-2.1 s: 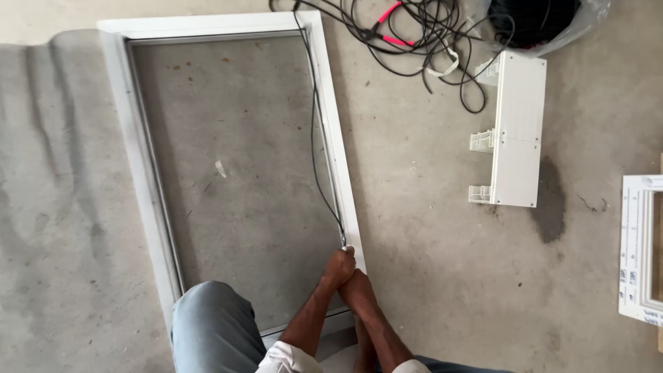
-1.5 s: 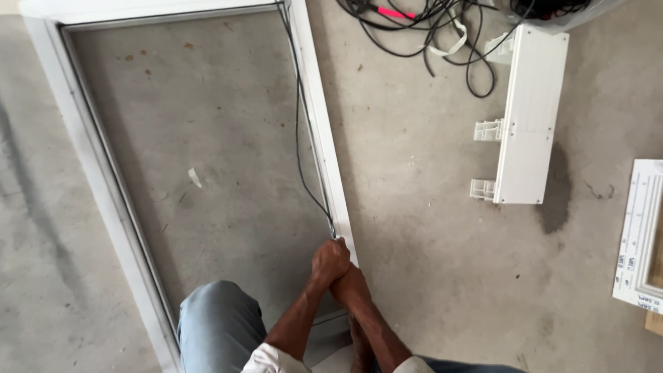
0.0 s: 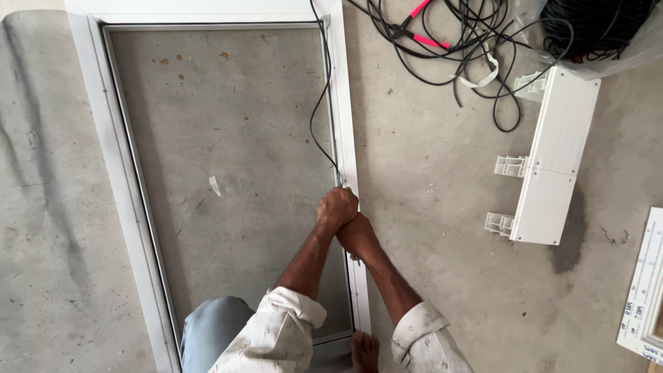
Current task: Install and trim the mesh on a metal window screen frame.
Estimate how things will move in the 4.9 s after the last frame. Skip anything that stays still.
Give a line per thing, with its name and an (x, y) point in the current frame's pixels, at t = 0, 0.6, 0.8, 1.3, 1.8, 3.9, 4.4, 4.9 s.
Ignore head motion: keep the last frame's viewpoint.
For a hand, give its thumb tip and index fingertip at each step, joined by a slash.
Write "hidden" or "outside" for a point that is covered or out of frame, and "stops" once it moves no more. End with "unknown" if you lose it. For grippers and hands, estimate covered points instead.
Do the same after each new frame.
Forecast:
wooden-handled spline roller: (347, 216) (347, 205) (349, 203) (375, 218) (372, 156) hidden hidden hidden
black rubber spline cord: (456, 41) (456, 41) (456, 41) (456, 41) (464, 23) outside (340, 6) (368, 29)
left hand: (350, 198)/(344, 204) (322, 179)/(324, 189) (346, 232)/(333, 204) (347, 233)/(338, 201) (333, 154)/(326, 151) (342, 147)/(337, 141) (299, 164)/(291, 161) (255, 155)/(247, 153)
right hand: (337, 221)/(341, 234) (340, 204)/(342, 219) (341, 190)/(343, 212) (370, 214)/(376, 230) (358, 166)/(365, 166) unknown

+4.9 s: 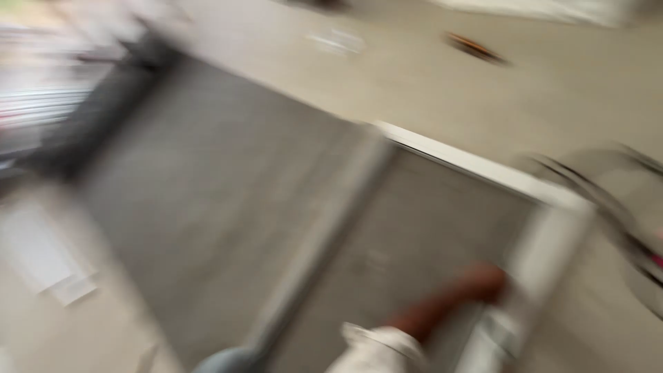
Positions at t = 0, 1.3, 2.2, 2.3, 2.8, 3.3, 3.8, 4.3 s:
wooden-handled spline roller: hidden outside outside outside (502, 368) (509, 363) (504, 349) (502, 346)
black rubber spline cord: (606, 207) outside stops
left hand: (429, 247)/(424, 243) (522, 307)/(510, 288) (499, 346)/(489, 371) (500, 343)/(488, 368) (511, 330)/(502, 357) (513, 325)/(505, 351) (507, 365)/(494, 338) (501, 368)/(488, 333)

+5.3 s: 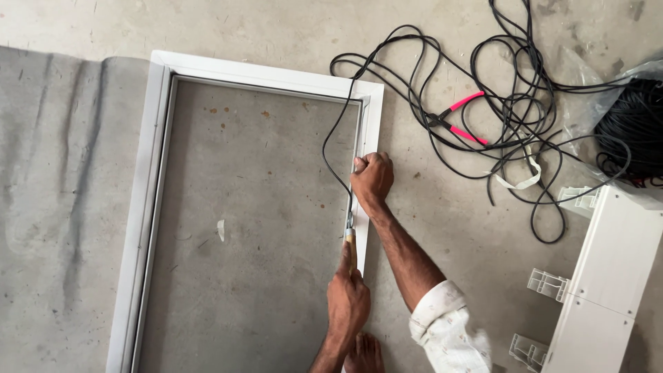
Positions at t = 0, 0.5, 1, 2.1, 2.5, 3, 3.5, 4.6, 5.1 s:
wooden-handled spline roller: (351, 257) (350, 257) (344, 245) (350, 222) (353, 207) (350, 196) (352, 179) (353, 149) (359, 136)
left hand: (355, 275)/(344, 246) (352, 270)/(343, 239) (346, 255)/(349, 266) (347, 226)/(357, 245) (350, 209)/(362, 228) (346, 200)/(356, 220) (348, 182)/(358, 202) (348, 149)/(357, 163) (357, 141)/(362, 155)
right hand: (356, 159)/(362, 166) (359, 177)/(361, 178) (333, 237)/(340, 246) (345, 207)/(348, 219) (348, 193)/(352, 204) (348, 186)/(350, 195) (350, 168)/(351, 177) (349, 128)/(347, 143) (351, 103)/(352, 130)

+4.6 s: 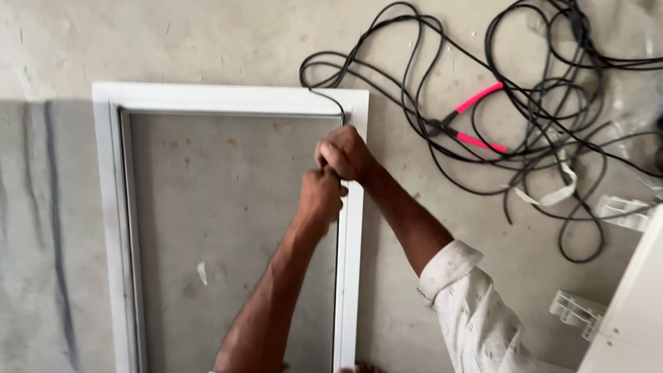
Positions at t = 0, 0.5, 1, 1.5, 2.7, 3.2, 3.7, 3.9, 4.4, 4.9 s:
wooden-handled spline roller: (334, 168) (334, 157) (338, 181) (337, 249) (345, 317) (372, 247) outside outside outside outside
left hand: (330, 167)/(342, 181) (341, 152)/(349, 169) (355, 176)/(358, 188) (353, 226)/(355, 237) (358, 308)/(352, 318) (376, 244)/(362, 236) outside outside outside outside
right hand: (324, 148)/(326, 162) (321, 120)/(329, 149) (323, 149)/(339, 169) (328, 211)/(341, 223) (467, 220)/(465, 197) (463, 228)/(455, 198) (467, 226)/(463, 190) (464, 221)/(458, 189) (459, 221)/(453, 195) (362, 266)/(344, 244)

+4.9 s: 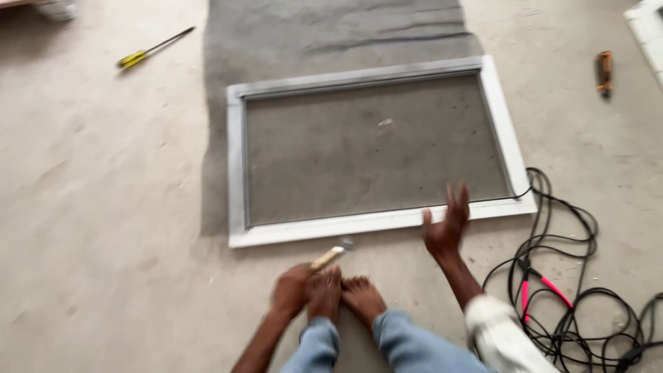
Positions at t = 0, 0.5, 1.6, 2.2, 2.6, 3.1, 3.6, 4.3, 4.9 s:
wooden-handled spline roller: (319, 263) (401, 268) (433, 307) stops
white window frame with mesh: (373, 150) (373, 150) (373, 150) (373, 150) (341, 160) (308, 176) (267, 177) (284, 170) (309, 163)
pink-handled cutting pliers: (535, 281) (535, 281) (535, 281) (535, 281) (535, 281) (535, 281) (535, 281) (500, 286) (604, 322)
left hand: (318, 280)/(314, 273) (385, 280)/(393, 269) (269, 227)/(249, 206) (261, 244)/(249, 223) (255, 247)/(246, 230) (211, 261)/(207, 242) (202, 233)/(198, 220) (284, 259)/(286, 237) (432, 275)/(435, 253)
right hand: (425, 215)/(447, 196) (370, 180)/(379, 155) (427, 186)/(446, 165) (435, 200)/(449, 184) (495, 199)/(519, 201) (464, 227)/(484, 228) (403, 305)/(402, 279) (514, 287)/(517, 283) (626, 349)/(611, 350)

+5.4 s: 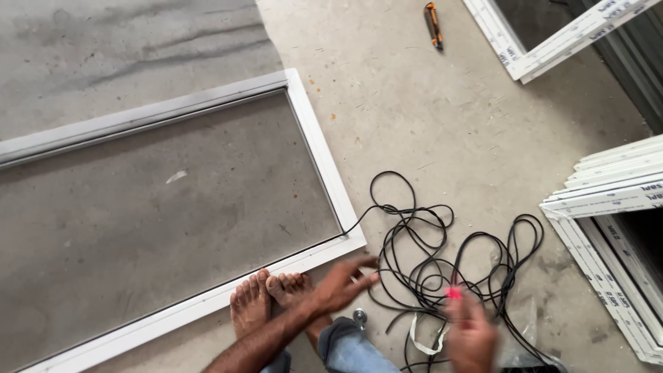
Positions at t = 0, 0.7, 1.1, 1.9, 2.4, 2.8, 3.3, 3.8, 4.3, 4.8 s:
pink-handled cutting pliers: (455, 297) (362, 287) (362, 284) (343, 256) (345, 256) (344, 256) (344, 257) (353, 268) (431, 288) (432, 294)
left hand: (375, 276)/(373, 262) (350, 246)/(346, 241) (335, 223)/(335, 219) (333, 220)/(328, 217) (333, 219)/(328, 218) (333, 219)/(329, 218) (333, 221)/(329, 218) (334, 220)/(331, 218) (341, 260)/(336, 232) (327, 253)/(334, 231)
right hand: (455, 299)/(456, 289) (349, 300)/(371, 276) (358, 301)/(366, 283) (344, 285)/(361, 250) (346, 283)/(361, 252) (344, 283)/(362, 252) (341, 285)/(359, 256) (344, 286)/(362, 265) (410, 293)/(445, 288) (376, 289)/(383, 276)

